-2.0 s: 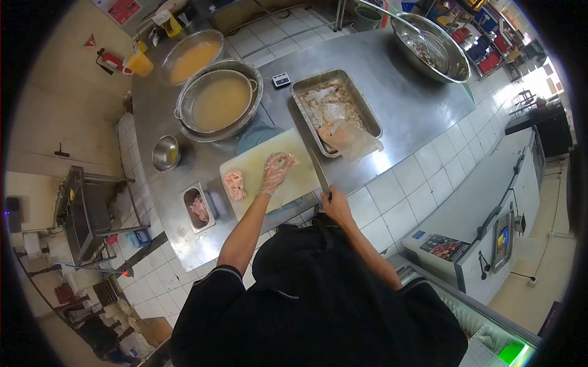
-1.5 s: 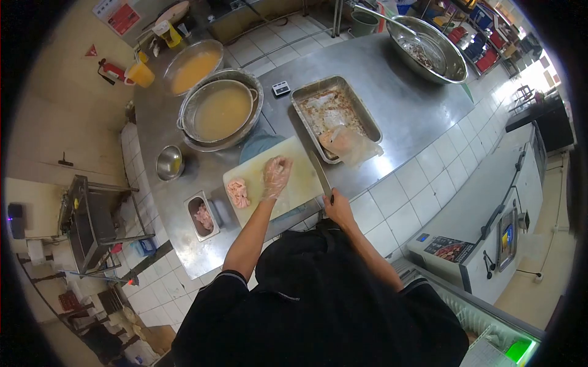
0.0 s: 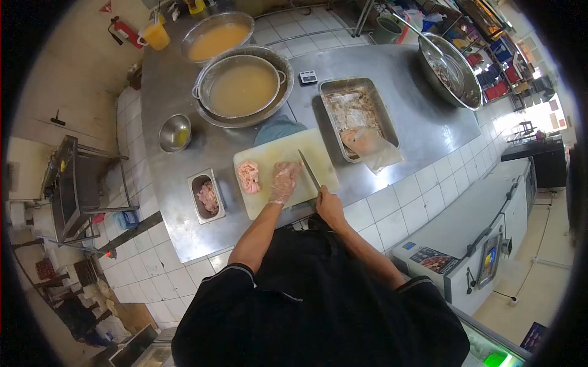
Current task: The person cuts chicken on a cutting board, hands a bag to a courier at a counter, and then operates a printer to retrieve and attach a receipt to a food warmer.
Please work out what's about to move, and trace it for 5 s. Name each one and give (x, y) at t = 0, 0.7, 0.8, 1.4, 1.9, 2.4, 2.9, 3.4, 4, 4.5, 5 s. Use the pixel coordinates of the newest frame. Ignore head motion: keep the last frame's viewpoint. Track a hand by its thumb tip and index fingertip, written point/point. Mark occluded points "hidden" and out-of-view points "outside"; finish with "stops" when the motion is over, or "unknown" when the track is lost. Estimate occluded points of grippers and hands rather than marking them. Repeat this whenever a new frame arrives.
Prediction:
kitchen knife with black handle: (310, 172) (290, 151) (289, 151) (303, 182) (316, 183) (317, 178) (350, 185) (337, 179) (330, 179) (338, 183) (339, 184)
small raw chicken piece: (292, 169) (285, 169) (284, 168) (287, 170) (289, 168) (291, 169) (314, 162) (225, 196) hidden hidden hidden
large raw chicken piece: (250, 182) (250, 182) (250, 182) (250, 182) (250, 182) (250, 182) (250, 182) (250, 182) (250, 182) (253, 181) (276, 170)
left hand: (295, 171)/(297, 167) (286, 172)/(289, 166) (287, 171)/(288, 166) (288, 171)/(289, 167) (288, 169)/(286, 167) (294, 174)/(288, 162) (320, 165)/(319, 165) (244, 191)/(241, 187) (259, 188)/(254, 187) (262, 186)/(255, 189) (278, 168)/(282, 170)
right hand: (319, 193)/(322, 193) (297, 171)/(302, 164) (295, 170)/(300, 164) (310, 207)/(315, 200) (319, 208)/(323, 205) (318, 201)/(321, 202) (348, 207)/(349, 206) (340, 202)/(343, 200) (334, 201)/(338, 197) (340, 205)/(343, 205) (339, 206)/(344, 202)

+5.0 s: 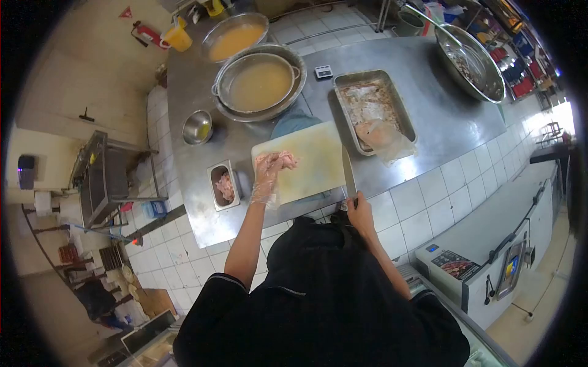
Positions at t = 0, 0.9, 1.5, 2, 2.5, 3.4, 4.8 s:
kitchen knife with black handle: (349, 176) (357, 176) (354, 173) (340, 164) (333, 160) (328, 163) (312, 142)
large raw chicken piece: (286, 161) (305, 167) (332, 149) (320, 163) (316, 156) (308, 163) (300, 167)
left hand: (284, 158)/(289, 160) (302, 159)/(303, 161) (325, 141)/(330, 138) (312, 156)/(321, 156) (310, 144)/(315, 150) (298, 153)/(292, 162) (237, 150)/(263, 134)
right hand: (349, 198)/(355, 195) (357, 199)/(363, 197) (355, 195)/(362, 192) (343, 185)/(349, 184) (342, 181)/(347, 179) (339, 183)/(342, 176) (298, 152)/(298, 155)

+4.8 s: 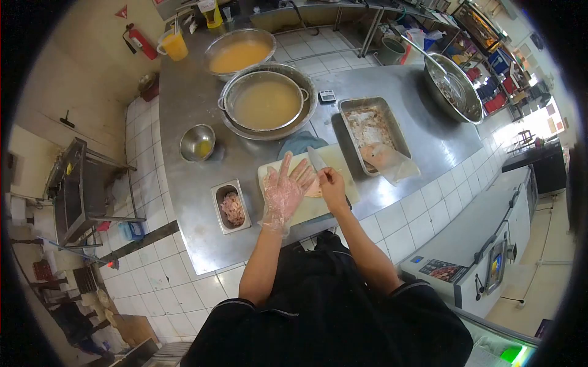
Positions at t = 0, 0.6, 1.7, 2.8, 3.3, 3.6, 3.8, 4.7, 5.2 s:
left hand: (270, 168)/(291, 153) (304, 175)/(320, 158) (363, 193)/(364, 186) (414, 139)/(406, 135) (503, 168)/(501, 167) (512, 160)/(509, 159) (515, 150)/(512, 153) (518, 125)/(516, 123) (513, 115)/(514, 118)
right hand: (319, 173)/(318, 176) (333, 173)/(331, 175) (380, 195)/(379, 192) (478, 208)/(478, 208) (493, 183)/(489, 184) (514, 164)/(511, 162) (528, 161)/(524, 159) (532, 132)/(529, 129) (532, 133)/(532, 135)

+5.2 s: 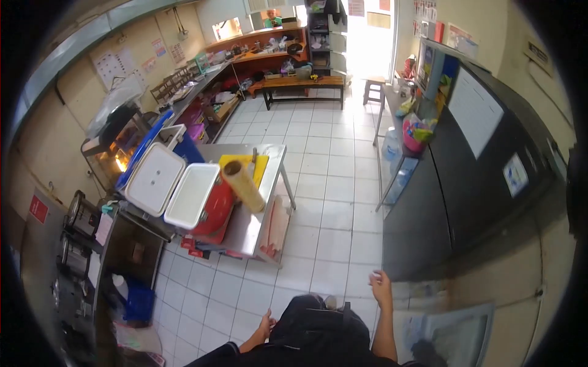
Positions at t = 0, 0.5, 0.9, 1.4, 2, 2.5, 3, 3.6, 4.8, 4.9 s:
left hand: (269, 309)/(275, 321) (308, 210)/(304, 220) (287, 141)/(287, 148) (281, 117)/(283, 122) (264, 54)/(264, 54) (254, 80)/(252, 84) (245, 72)/(246, 76) (256, 49)/(257, 49) (273, 46)/(273, 45) (273, 45)/(273, 45)
right hand: (370, 278)/(374, 274) (368, 199)/(368, 202) (353, 140)/(355, 144) (348, 94)/(352, 97) (299, 86)/(302, 88) (281, 60)/(283, 61) (270, 66)/(271, 68) (268, 56)/(269, 59) (281, 41)/(283, 41) (281, 41)/(283, 41)

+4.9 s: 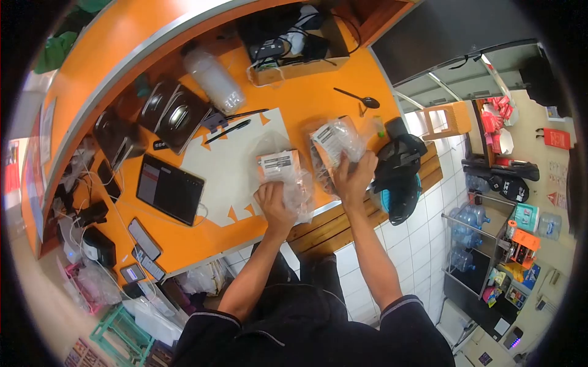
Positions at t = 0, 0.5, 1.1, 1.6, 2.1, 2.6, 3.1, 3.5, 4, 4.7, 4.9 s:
food box in clear plastic bag: (283, 177) (284, 178) (285, 177) (267, 189) (228, 170) (168, 104) (57, 148) (101, 154) (85, 64) (91, 41) (103, 34)
left hand: (297, 191)/(284, 183) (301, 196)/(284, 184) (256, 208)/(266, 202) (211, 219)/(243, 192) (199, 237)/(215, 213) (213, 251)/(211, 252) (203, 257)/(202, 257) (203, 256)/(202, 251) (208, 257)/(208, 254) (211, 261)/(212, 259) (210, 262)/(211, 260)
right hand: (345, 156)/(355, 150) (359, 158)/(364, 153) (275, 196)/(291, 185) (270, 211)/(278, 200) (242, 204)/(242, 189) (105, 106)/(162, 25) unknown

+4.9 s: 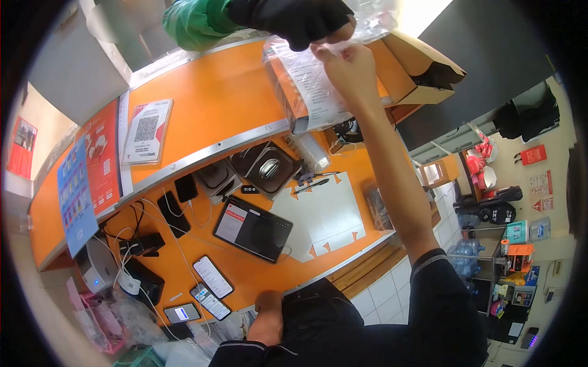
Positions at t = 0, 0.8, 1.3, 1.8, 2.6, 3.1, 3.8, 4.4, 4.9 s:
food box in clear plastic bag: (308, 84) (229, 72) stops
left hand: (277, 298)/(275, 297) (275, 298)/(274, 296) (275, 300)/(269, 299) (257, 304)/(259, 303) (263, 351)/(266, 348) (278, 358)/(279, 357) (300, 355)/(297, 353) outside outside
right hand: (316, 48)/(324, 55) (284, 67)/(300, 55) (385, 299)/(387, 298) (404, 206)/(412, 203) (400, 203)/(406, 194) (385, 213)/(397, 206) (373, 329)/(379, 327) (362, 320)/(364, 319) (280, 356)/(278, 350)

